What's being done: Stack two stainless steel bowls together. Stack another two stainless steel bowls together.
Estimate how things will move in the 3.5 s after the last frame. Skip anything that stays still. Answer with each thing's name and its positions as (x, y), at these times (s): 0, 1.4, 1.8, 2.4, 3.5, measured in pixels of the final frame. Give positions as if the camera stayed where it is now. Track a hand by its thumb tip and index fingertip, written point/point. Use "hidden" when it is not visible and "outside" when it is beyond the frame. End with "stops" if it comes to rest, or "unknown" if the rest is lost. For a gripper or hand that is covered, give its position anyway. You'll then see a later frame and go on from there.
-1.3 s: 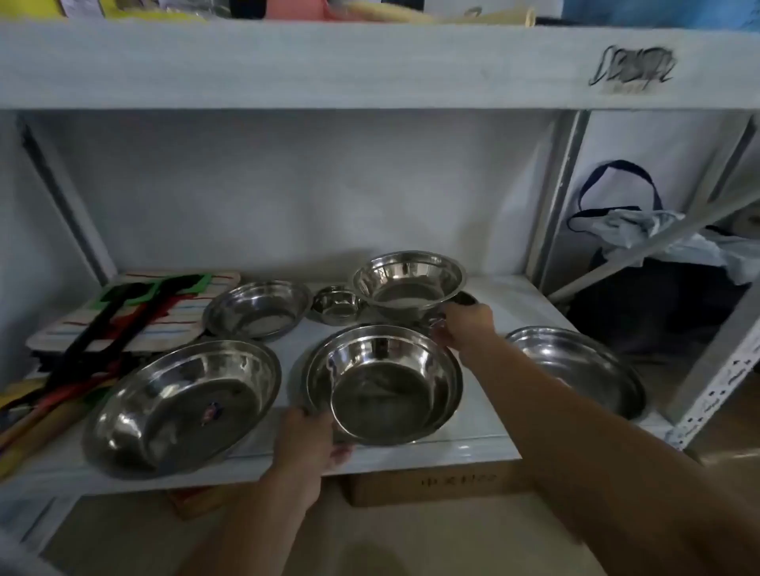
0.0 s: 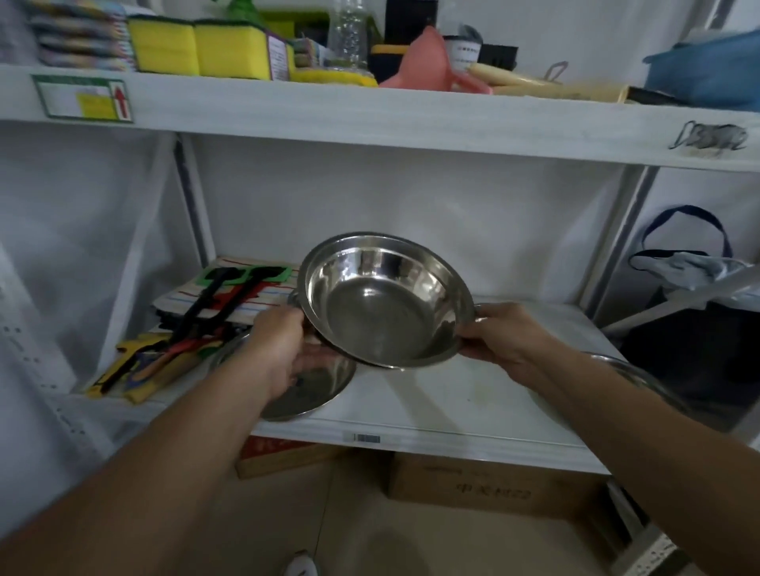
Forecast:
large stainless steel bowl: (384, 299) (276, 358) stops
medium shallow steel bowl: (333, 301) (333, 301) (337, 301) (375, 259) (549, 365)
medium steel bowl with white label: (629, 378) (629, 378) (629, 378) (629, 378) (531, 423)
left hand: (306, 307)/(326, 307) (378, 309)/(384, 309) (371, 310)/(368, 318) (385, 292)/(387, 291) (482, 366)/(475, 368)
right hand: (457, 336)/(452, 324) (401, 361)/(408, 359) (471, 390)/(468, 381) (504, 383)/(500, 382) (586, 422)/(573, 437)

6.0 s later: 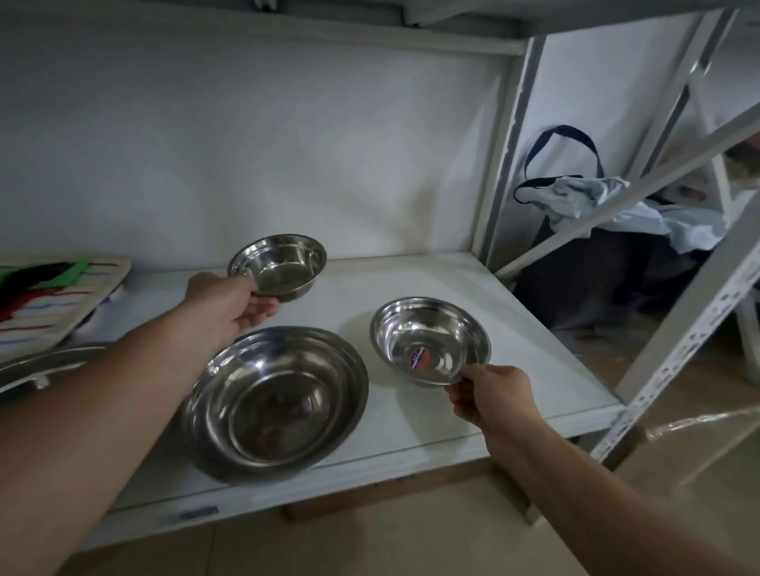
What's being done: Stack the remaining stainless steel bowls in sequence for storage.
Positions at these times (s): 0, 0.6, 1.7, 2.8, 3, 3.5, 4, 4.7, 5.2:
large stainless steel bowl: (42, 374) (42, 374) (42, 374) (42, 374) (42, 374) (42, 374) (42, 374) (64, 425) (249, 385)
medium shallow steel bowl: (275, 401) (275, 401) (275, 401) (215, 411) (224, 405) outside outside (68, 419) (257, 377)
small steel bowl with red sticker: (429, 340) (420, 366) stops
smallest steel bowl: (278, 266) (439, 293) (521, 351) stops
left hand: (252, 286)/(261, 290) (419, 326)/(422, 327) (513, 389)/(516, 401) (167, 446)/(176, 459) (171, 443)/(177, 441) outside outside outside (157, 413)/(184, 398)
right hand: (461, 382)/(449, 383) (502, 433)/(492, 444) (545, 465)/(536, 457) (313, 417)/(306, 425) (316, 423)/(313, 429) (147, 370)/(151, 381) (109, 424)/(117, 437) (202, 404)/(199, 419) (347, 386)/(346, 394)

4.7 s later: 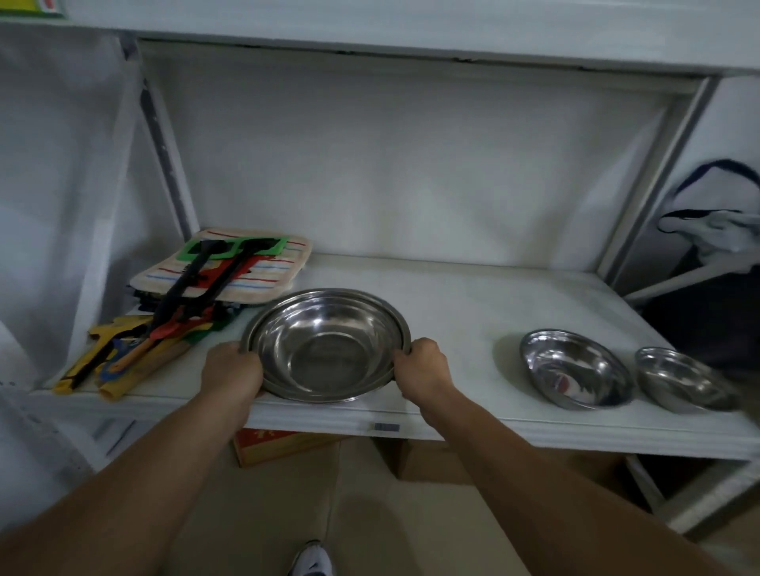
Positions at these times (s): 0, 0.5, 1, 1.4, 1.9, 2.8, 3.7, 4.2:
large stainless steel bowl: (325, 348) (430, 349) (474, 358) (474, 358) (474, 358) (474, 358) (445, 384) (444, 388)
medium shallow steel bowl: (325, 344) (438, 345) (443, 343) (443, 343) (443, 343) (443, 343) (437, 305) (437, 307)
small steel bowl with red sticker: (576, 369) (576, 369) (576, 369) (580, 370) (589, 354) (436, 345) (434, 371) (432, 378)
smallest steel bowl: (685, 380) (685, 380) (685, 380) (682, 381) (693, 369) (484, 302) (433, 343) (431, 347)
left hand: (254, 361)/(269, 358) (363, 356)/(380, 351) (472, 328)/(472, 322) (559, 384)/(570, 403) (564, 373)/(574, 379) (401, 347)/(403, 350) (415, 334)/(368, 315) (405, 339)/(364, 309)
right hand: (402, 356)/(399, 367) (509, 369)/(503, 377) (585, 372)/(567, 378) (728, 414)/(710, 423) (738, 408)/(718, 401) (532, 336)/(516, 336) (475, 338)/(502, 341) (472, 341)/(494, 339)

